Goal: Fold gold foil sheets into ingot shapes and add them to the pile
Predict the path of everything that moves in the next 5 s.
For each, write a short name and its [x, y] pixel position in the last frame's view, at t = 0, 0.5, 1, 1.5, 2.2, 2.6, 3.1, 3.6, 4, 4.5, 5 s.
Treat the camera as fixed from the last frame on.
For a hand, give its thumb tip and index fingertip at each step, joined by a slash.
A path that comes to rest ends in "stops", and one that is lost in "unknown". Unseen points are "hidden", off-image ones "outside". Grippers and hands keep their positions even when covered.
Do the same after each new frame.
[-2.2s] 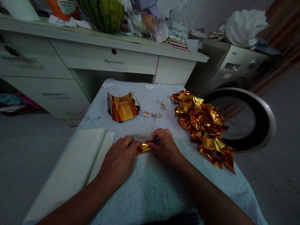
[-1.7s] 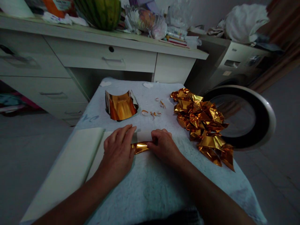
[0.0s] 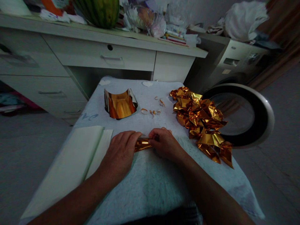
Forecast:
gold foil sheet with white backing: [142, 144] [145, 144] [145, 144] [142, 144] [141, 144] [142, 142] [136, 144] [137, 144] [135, 143] [136, 143] [141, 141]
left hand: [132, 145]/[141, 135] [135, 149]/[141, 148] [137, 149]/[141, 149] [132, 145]/[135, 142] [128, 143]/[130, 144] [130, 142]/[131, 143] [128, 141]/[130, 142] [127, 146]/[131, 145] [132, 163]/[136, 151] [132, 167]/[137, 153] [137, 165]/[138, 153]
right hand: [150, 141]/[149, 142] [151, 141]/[154, 143] [150, 139]/[153, 143] [150, 140]/[154, 142] [151, 139]/[152, 140] [151, 138]/[149, 134] [143, 143]/[144, 144] [139, 143]/[144, 141] [143, 141]/[143, 140] [135, 145]/[144, 141] [149, 143]/[154, 131]

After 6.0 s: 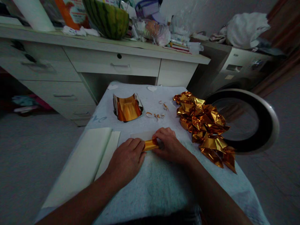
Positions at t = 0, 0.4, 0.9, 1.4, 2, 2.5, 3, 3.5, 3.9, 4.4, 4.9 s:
gold foil sheet with white backing: [150, 144] [148, 142] [146, 140] [149, 145] [150, 147] [144, 142] [143, 142] [144, 152] [142, 148] [141, 143] [143, 143]
left hand: [144, 153]/[145, 147] [135, 148]/[142, 146] [140, 145]/[143, 138] [144, 147]/[145, 143] [141, 148]/[143, 146] [129, 143]/[136, 137] [132, 147]/[140, 140] [139, 150]/[141, 148] [136, 151]/[141, 146] [140, 154]/[143, 151] [143, 154]/[147, 147]
right hand: [155, 149]/[154, 143] [155, 150]/[152, 143] [156, 138]/[158, 141] [158, 140]/[158, 139] [158, 141]/[159, 142] [157, 142]/[152, 144] [153, 145]/[149, 148] [156, 155]/[148, 154] [148, 156]/[147, 149] [149, 148]/[149, 142] [154, 145]/[149, 141]

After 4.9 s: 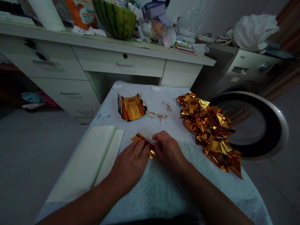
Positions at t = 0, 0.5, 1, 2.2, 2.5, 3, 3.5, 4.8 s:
left hand: [145, 154]/[149, 147] [145, 149]/[148, 149] [145, 149]/[148, 145] [135, 152]/[144, 148] [132, 152]/[140, 145] [140, 146]/[147, 141] [141, 156]/[148, 151] [145, 146]/[146, 150]
right hand: [157, 145]/[152, 141] [161, 144]/[154, 137] [154, 151]/[151, 153] [151, 160]/[150, 152] [152, 160]/[151, 152] [150, 160]/[150, 154] [154, 158]/[152, 151] [154, 147]/[154, 150]

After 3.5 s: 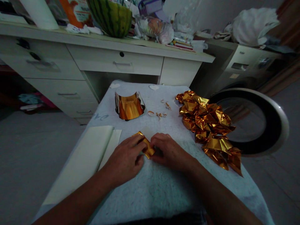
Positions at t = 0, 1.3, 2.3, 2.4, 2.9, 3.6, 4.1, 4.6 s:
left hand: [139, 155]/[147, 150] [143, 146]/[144, 150] stops
right hand: [153, 157]/[151, 151] [153, 147]/[153, 149] [153, 147]/[154, 149] [153, 146]/[154, 149] [152, 146]/[154, 149] [153, 145]/[154, 148] [149, 146]/[154, 145] [152, 146]/[152, 135]

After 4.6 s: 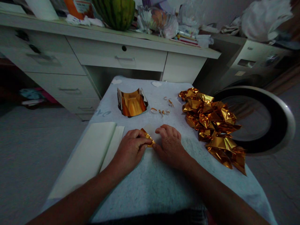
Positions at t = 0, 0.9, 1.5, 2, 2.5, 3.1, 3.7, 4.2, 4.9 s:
left hand: [145, 144]/[153, 143] [147, 142]/[152, 143] [140, 138]/[141, 127] [142, 137]/[141, 123] [149, 144]/[148, 127] [152, 151]/[156, 150] [151, 152]/[154, 153] [148, 153]/[148, 153] [146, 147]/[146, 150]
right hand: [155, 144]/[155, 132] [156, 143]/[160, 129] [160, 142]/[161, 128] [162, 138]/[163, 123] [161, 135]/[161, 134] [161, 136]/[160, 134] [162, 145]/[156, 147] [156, 148]/[157, 150] [156, 146]/[156, 148]

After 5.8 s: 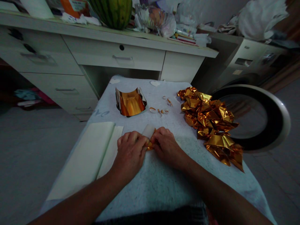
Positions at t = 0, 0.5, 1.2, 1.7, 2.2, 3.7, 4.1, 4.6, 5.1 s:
left hand: [144, 145]/[147, 147] [145, 148]/[149, 147] [143, 149]/[148, 147] [148, 146]/[149, 147] [147, 145]/[144, 125] [141, 134]/[141, 132] [145, 138]/[147, 131] [144, 137]/[143, 129] [142, 139]/[150, 132]
right hand: [155, 143]/[152, 144] [151, 146]/[152, 145] [160, 144]/[152, 139] [157, 132]/[156, 127] [157, 135]/[154, 128] [155, 144]/[155, 141] [153, 143]/[153, 137] [167, 145]/[158, 126] [155, 150]/[151, 152]

